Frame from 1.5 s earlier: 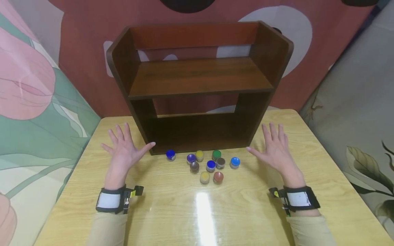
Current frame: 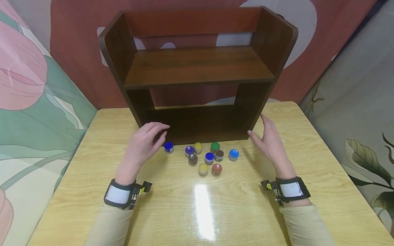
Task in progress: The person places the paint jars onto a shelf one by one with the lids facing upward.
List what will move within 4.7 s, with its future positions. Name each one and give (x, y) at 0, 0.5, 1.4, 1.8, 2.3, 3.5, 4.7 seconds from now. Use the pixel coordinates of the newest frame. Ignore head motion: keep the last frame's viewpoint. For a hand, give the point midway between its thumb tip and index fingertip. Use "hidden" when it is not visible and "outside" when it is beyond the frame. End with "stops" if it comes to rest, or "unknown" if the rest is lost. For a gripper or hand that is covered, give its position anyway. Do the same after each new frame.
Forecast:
dark blue paint jar: (169, 148) (169, 148) (170, 147) (170, 148) (172, 145) (168, 133) (163, 129)
left hand: (169, 130) (174, 145) (174, 147) (171, 148) (176, 144) (171, 133) (167, 129)

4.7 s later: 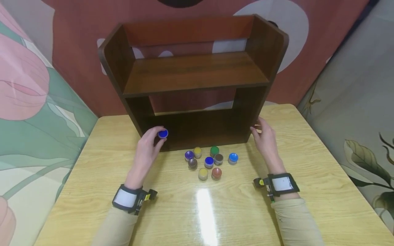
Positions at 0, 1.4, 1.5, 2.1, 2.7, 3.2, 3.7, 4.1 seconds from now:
dark blue paint jar: (163, 134) (161, 127) (160, 127) (156, 118) (152, 106) (143, 91) (145, 82) (145, 77)
left hand: (166, 134) (164, 128) (164, 127) (160, 118) (154, 105) (147, 90) (149, 80) (150, 74)

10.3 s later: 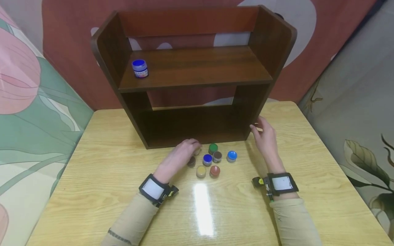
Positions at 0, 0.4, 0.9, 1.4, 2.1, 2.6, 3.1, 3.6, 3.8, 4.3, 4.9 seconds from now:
yellow paint jar: (197, 150) (197, 150) (197, 150) (197, 148) (197, 140) (195, 137) (197, 135) (190, 126) (188, 125) (186, 123) (185, 123)
left hand: (200, 150) (201, 149) (202, 150) (202, 148) (202, 138) (201, 138) (201, 137) (194, 129) (192, 127) (189, 126) (187, 126)

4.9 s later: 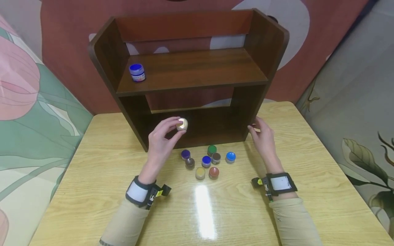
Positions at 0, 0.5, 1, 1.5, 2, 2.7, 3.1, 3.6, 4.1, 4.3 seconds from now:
yellow paint jar: (182, 125) (180, 124) (178, 124) (175, 123) (176, 122) (176, 116) (170, 100) (170, 81) (170, 75) hidden
left hand: (185, 127) (183, 127) (181, 126) (178, 126) (179, 125) (179, 118) (174, 101) (173, 83) (174, 75) unknown

